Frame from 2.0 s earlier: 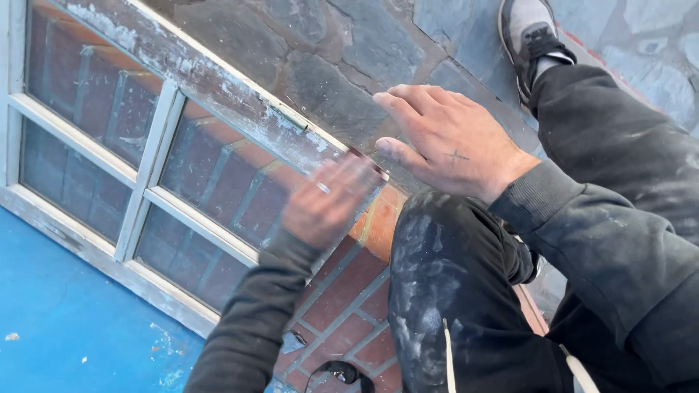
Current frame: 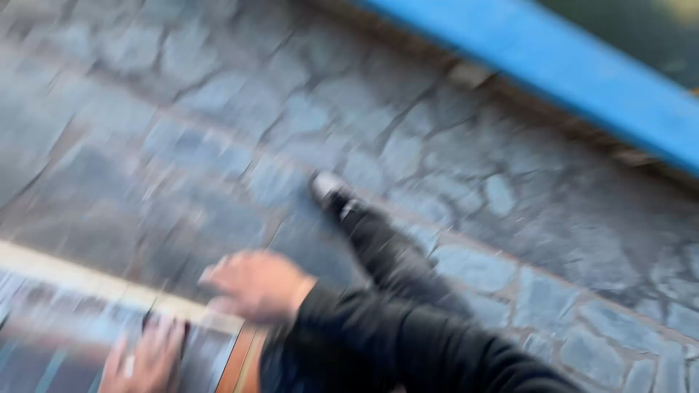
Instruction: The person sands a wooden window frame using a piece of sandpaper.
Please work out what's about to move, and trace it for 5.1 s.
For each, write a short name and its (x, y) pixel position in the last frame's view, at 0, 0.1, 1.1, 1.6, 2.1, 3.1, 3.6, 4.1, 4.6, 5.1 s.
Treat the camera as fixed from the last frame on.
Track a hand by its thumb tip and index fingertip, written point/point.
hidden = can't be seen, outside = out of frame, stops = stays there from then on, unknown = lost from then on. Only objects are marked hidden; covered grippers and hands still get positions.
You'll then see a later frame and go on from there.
dark red sandpaper piece: hidden (193, 333) (194, 317) (193, 314) (220, 343) (177, 295) (236, 336) (256, 342) (232, 391) (256, 337)
right hand: (212, 318)/(204, 284) (215, 309)/(212, 275) (268, 303)/(265, 274) (269, 305)/(267, 275) (266, 303)/(262, 274) (268, 309)/(263, 279) (267, 310)/(264, 280) (266, 307)/(264, 277) (271, 304)/(268, 272) (273, 305)/(268, 273)

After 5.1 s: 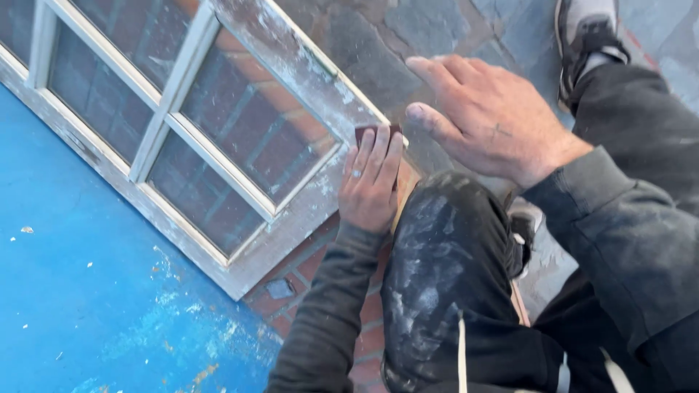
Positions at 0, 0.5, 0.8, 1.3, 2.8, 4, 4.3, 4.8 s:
dark red sandpaper piece: (378, 139) (368, 167) (356, 130) (318, 94) (334, 109) (268, 23) (265, 44) (313, 95)
left hand: (385, 174)/(386, 142) (387, 178)/(382, 144) (377, 148)/(358, 116) (356, 130)/(338, 99) (345, 112)/(334, 80) (304, 68)/(295, 28) (304, 92)/(298, 53) (308, 113)/(321, 99)
right hand: (417, 111)/(416, 58) (422, 108)/(418, 51) (421, 112)/(417, 54) (425, 107)/(419, 48) (441, 94)/(426, 37) (435, 102)/(425, 45) (424, 104)/(416, 50) (422, 100)/(420, 49)

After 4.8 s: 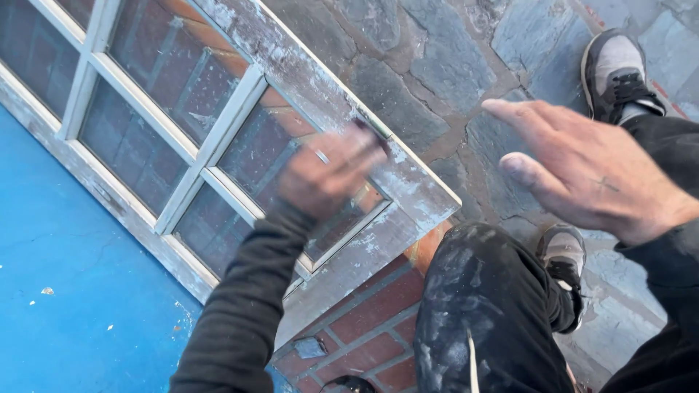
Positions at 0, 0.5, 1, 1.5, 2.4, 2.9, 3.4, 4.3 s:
dark red sandpaper piece: (369, 139) (358, 140) (343, 122) (358, 137) (344, 119) (365, 140) (354, 128) (359, 149)
left hand: (362, 157)/(377, 143) (361, 166)/(372, 153) (357, 156)/(367, 144) (354, 154)/(367, 142) (364, 158)/(372, 150) (365, 161)/(372, 154) (357, 157)/(365, 146) (360, 171)/(367, 162)
right hand: (508, 157)/(501, 101) (501, 159)/(499, 108) (494, 164)/(494, 111) (496, 164)/(498, 108) (500, 167)/(504, 109) (504, 167)/(505, 108) (501, 167)/(503, 108) (490, 173)/(494, 117)

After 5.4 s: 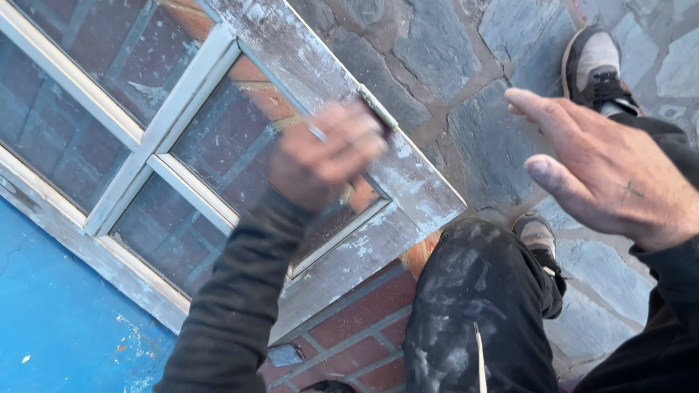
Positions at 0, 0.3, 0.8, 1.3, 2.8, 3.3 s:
dark red sandpaper piece: (370, 122) (347, 106) (378, 133) (374, 130) (315, 51) (342, 83)
left hand: (377, 152)/(385, 143) (367, 143)/(371, 136) (379, 147)/(381, 143) (372, 150)/(383, 145) (332, 95)/(349, 70) (359, 119)/(362, 72)
right hand: (527, 157)/(523, 92) (527, 157)/(522, 92) (528, 158)/(521, 92) (527, 160)/(522, 94) (525, 165)/(525, 95) (544, 160)/(531, 90)

